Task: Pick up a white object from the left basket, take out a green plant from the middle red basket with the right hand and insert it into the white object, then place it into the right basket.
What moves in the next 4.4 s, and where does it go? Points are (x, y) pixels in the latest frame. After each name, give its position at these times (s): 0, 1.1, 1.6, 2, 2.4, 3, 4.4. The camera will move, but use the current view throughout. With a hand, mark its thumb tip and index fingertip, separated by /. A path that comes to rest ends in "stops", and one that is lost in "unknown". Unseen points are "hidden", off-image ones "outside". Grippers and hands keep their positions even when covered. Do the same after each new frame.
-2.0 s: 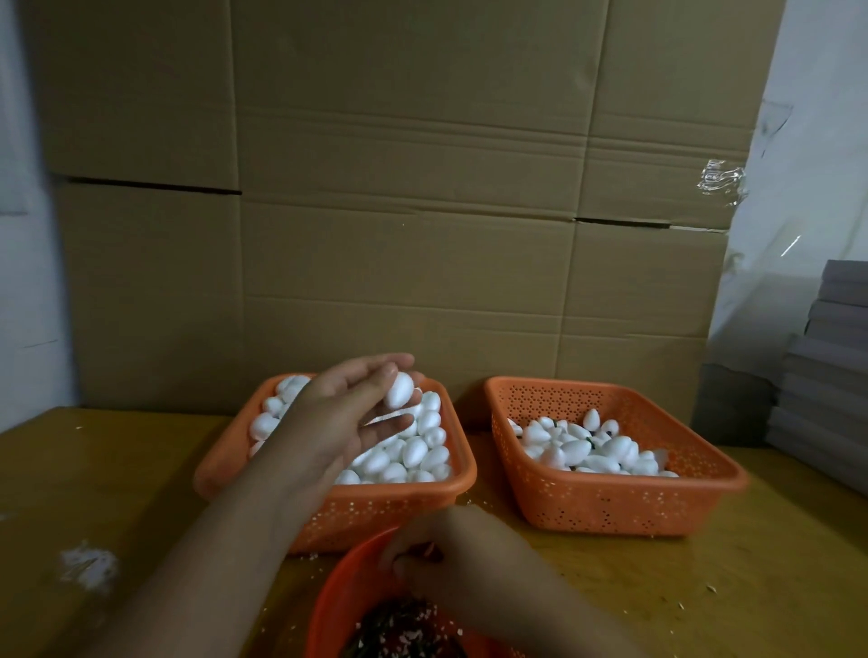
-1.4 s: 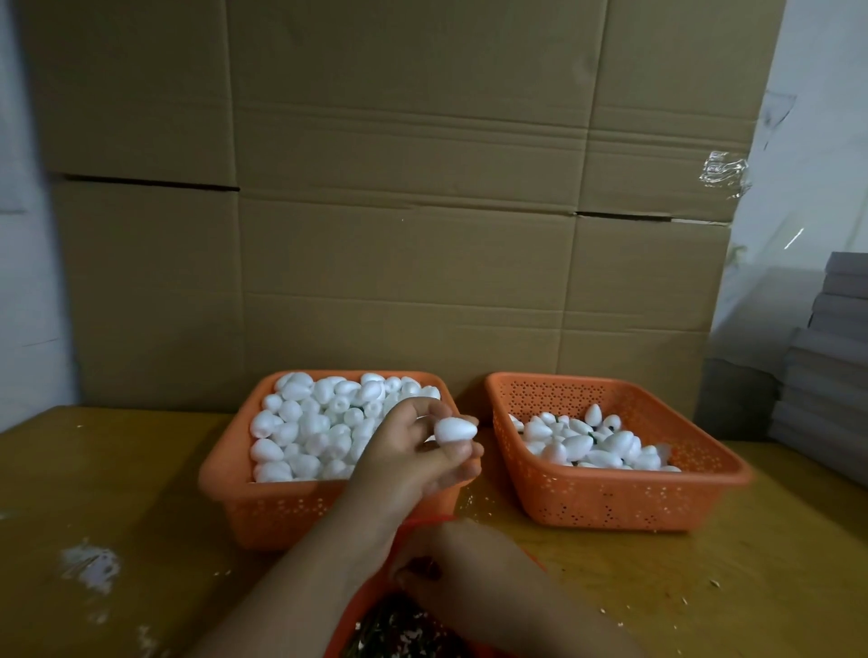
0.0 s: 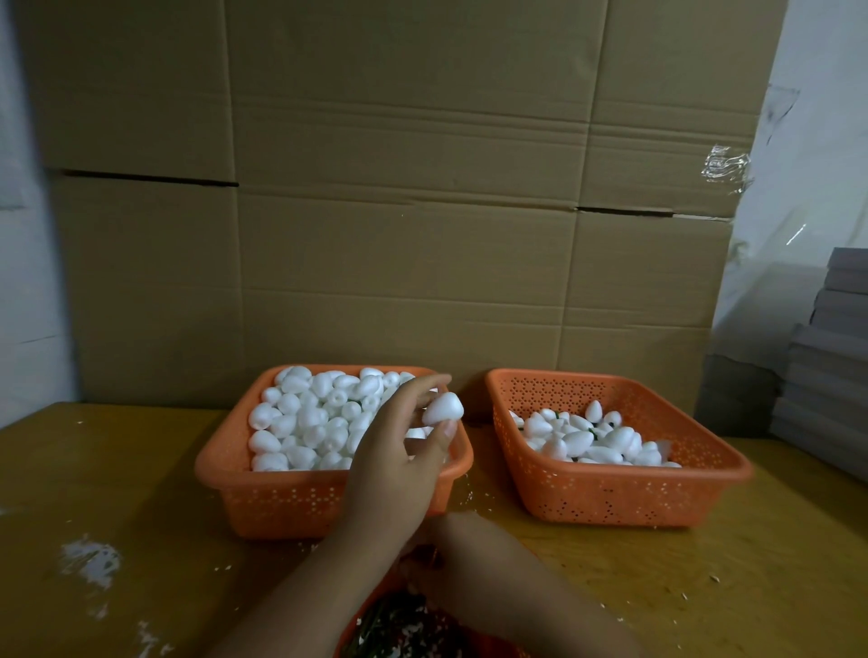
white foam egg-shaped bud: (443, 408) (446, 409) (442, 405) (416, 389) (432, 395) (433, 406) (435, 406)
left hand: (453, 417)/(455, 385) (458, 423)/(437, 405) (454, 418)/(444, 394) (421, 397)/(423, 379) (434, 401)/(434, 376) (450, 415)/(438, 396) (450, 415)/(438, 394)
right hand: (413, 552)/(381, 554) (410, 554)/(379, 552) (409, 557)/(380, 553) (445, 451)/(429, 446) (458, 450)/(434, 414) (461, 446)/(440, 397) (467, 449)/(446, 405)

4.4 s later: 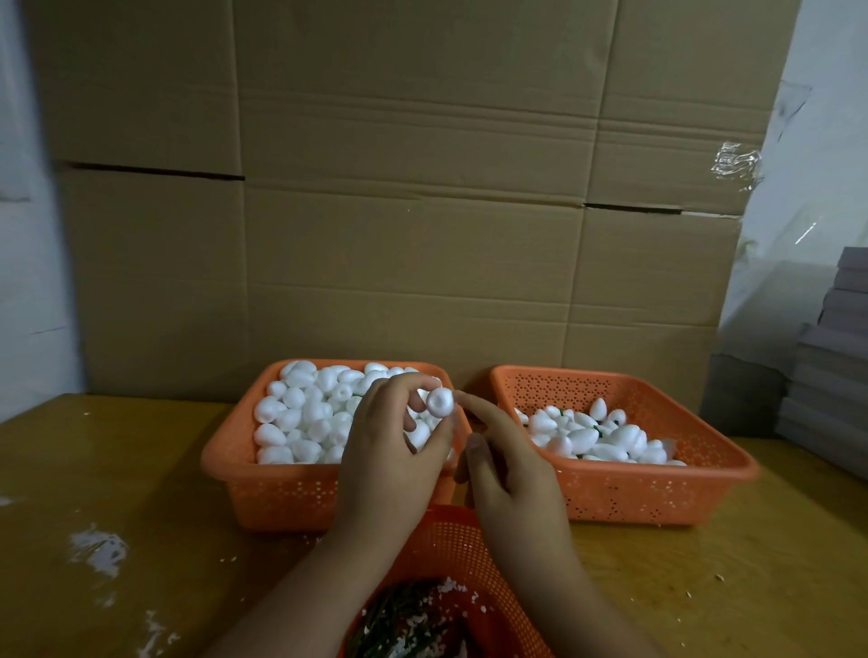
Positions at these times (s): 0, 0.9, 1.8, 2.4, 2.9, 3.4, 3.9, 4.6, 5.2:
white foam egg-shaped bud: (441, 402) (449, 402) (443, 402) (449, 395) (455, 407) (450, 407) (456, 411) (464, 406) hidden
left hand: (456, 411)/(444, 389) (465, 407)/(454, 367) (421, 367)/(470, 410) (441, 389)/(455, 373) (460, 403)/(471, 406) (444, 396)/(459, 388) (451, 400)/(464, 402) (444, 390)/(457, 395) (375, 413)/(374, 425)
right hand: (472, 445)/(452, 400) (470, 443)/(455, 393) (478, 439)/(467, 397) (484, 432)/(475, 389) (477, 424)/(471, 425) (488, 421)/(490, 415) (475, 429)/(472, 429) (484, 410)/(480, 429) (599, 400)/(608, 393)

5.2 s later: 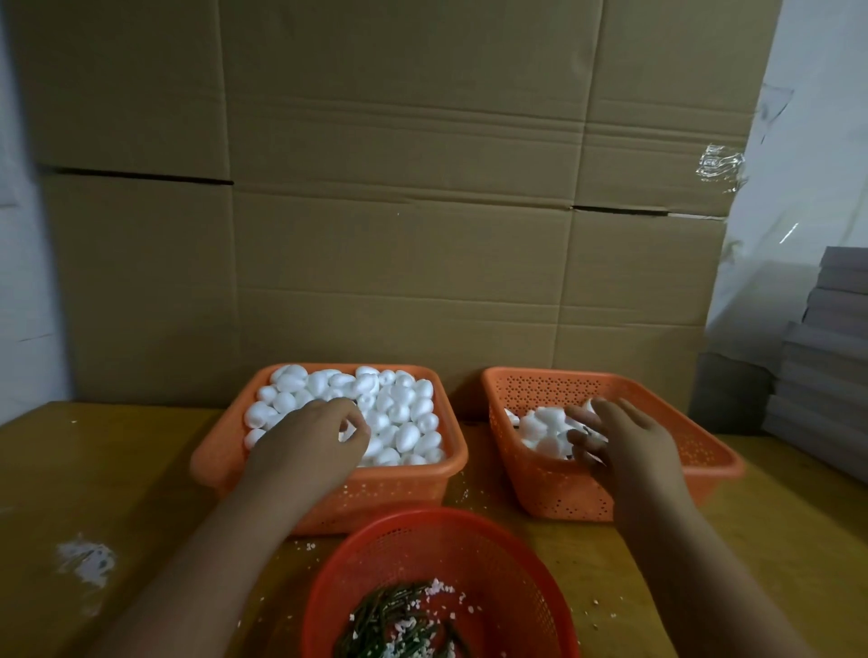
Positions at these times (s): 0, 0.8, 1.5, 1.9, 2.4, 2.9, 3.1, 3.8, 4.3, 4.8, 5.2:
white foam egg-shaped bud: hidden hidden hidden (445, 408) (432, 411) (413, 403) (429, 411) (423, 420) (447, 422) (421, 407) (416, 412)
left hand: (365, 418)/(365, 429) (373, 443)/(369, 475) (388, 372)/(398, 386) (442, 393)/(446, 389) (424, 394)/(432, 397) (416, 394)/(421, 387) (427, 393)/(432, 402) (436, 435)/(442, 418) (466, 435)/(469, 414) (442, 407)/(446, 373) (436, 410)/(433, 408)
right hand: (587, 401)/(596, 394) (359, 623)/(354, 591) (360, 623)/(348, 602) (389, 562)/(376, 559) (458, 451)/(454, 457) (453, 459)/(451, 462) (454, 459)/(452, 460) (452, 458)/(451, 462) (452, 452)/(454, 467) (451, 459)/(449, 463) (452, 460)/(448, 464)

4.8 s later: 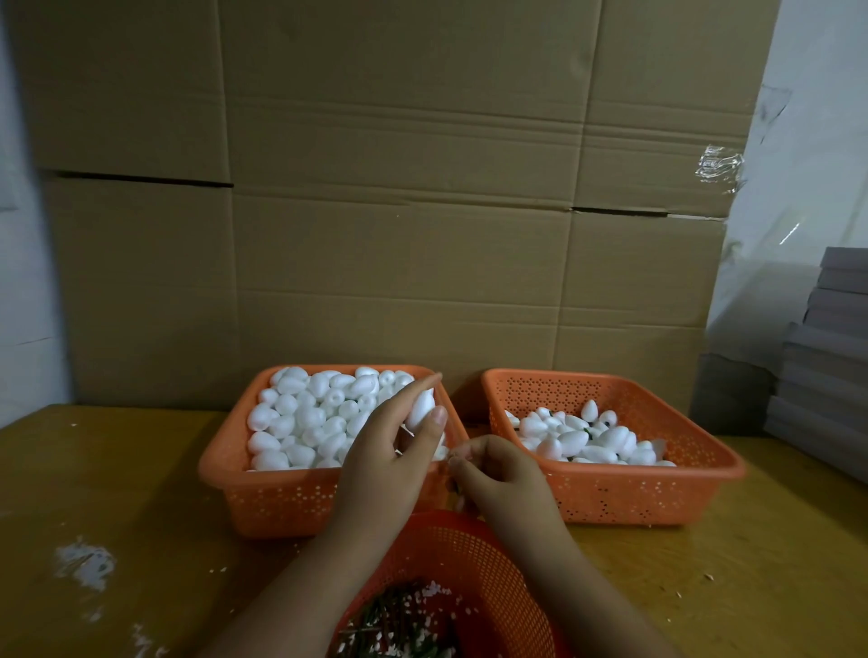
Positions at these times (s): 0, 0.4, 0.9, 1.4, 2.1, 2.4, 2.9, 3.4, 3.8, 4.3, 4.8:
white foam egg-shaped bud: (420, 408) (416, 414) (405, 412) (405, 406) (409, 408) (411, 409) (414, 421) (417, 436) (429, 440) (430, 443) (456, 436)
short green plant stem: hidden hidden hidden hidden hidden hidden hidden (462, 426) (452, 430) (445, 440) hidden
left hand: (442, 409)/(445, 375) (436, 411)/(433, 409) (426, 411)/(437, 393) (412, 412)/(434, 374) (441, 411)/(435, 413) (400, 388)/(421, 394) (438, 406)/(428, 407) (404, 394)/(430, 423) (421, 394)/(437, 425) (421, 384)/(440, 424) (448, 390)/(466, 410)
right hand: (451, 461)/(448, 465) (452, 461)/(448, 466) (450, 459)/(447, 466) (450, 460)/(447, 467) (450, 460)/(446, 467) (451, 461)/(446, 466) (455, 452)/(451, 458) (475, 414)/(466, 421) (462, 425)/(451, 432) (445, 435)/(440, 445) (479, 414)/(480, 457)

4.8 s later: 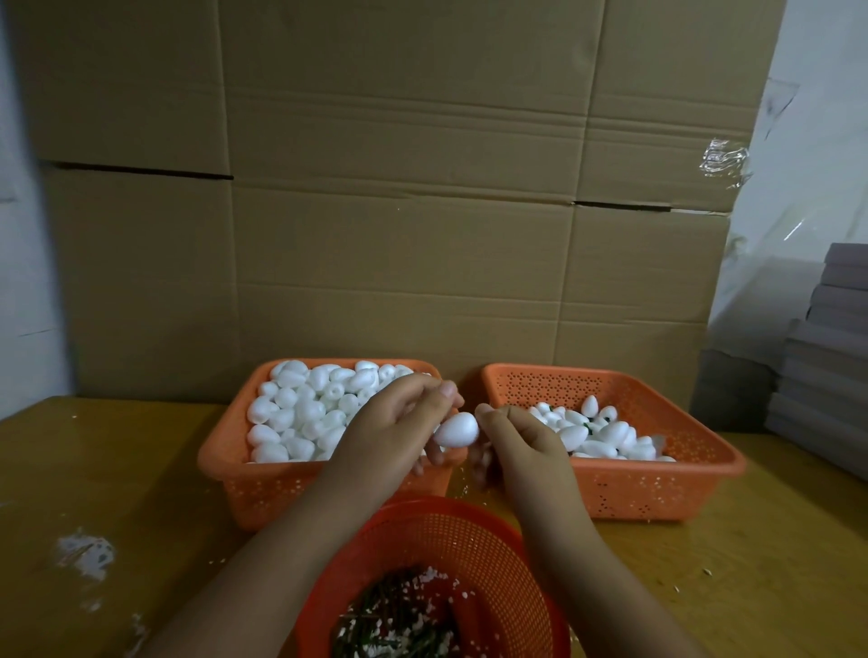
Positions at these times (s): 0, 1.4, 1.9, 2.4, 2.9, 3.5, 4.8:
white foam egg-shaped bud: (456, 430) (467, 419) (475, 421) (463, 403) (457, 412) (446, 395) (469, 402)
left hand: (447, 384)/(466, 404) (469, 416)/(471, 396) (482, 437)/(481, 401) (453, 398)/(464, 404) (471, 418)/(464, 410) (461, 411)/(465, 385) (472, 416)/(474, 386)
right hand: (479, 408)/(479, 451) (488, 399)/(488, 434) (503, 387)/(515, 448) (482, 402)/(471, 403) (477, 405)/(469, 414) (479, 396)/(460, 407) (461, 400)/(463, 401)

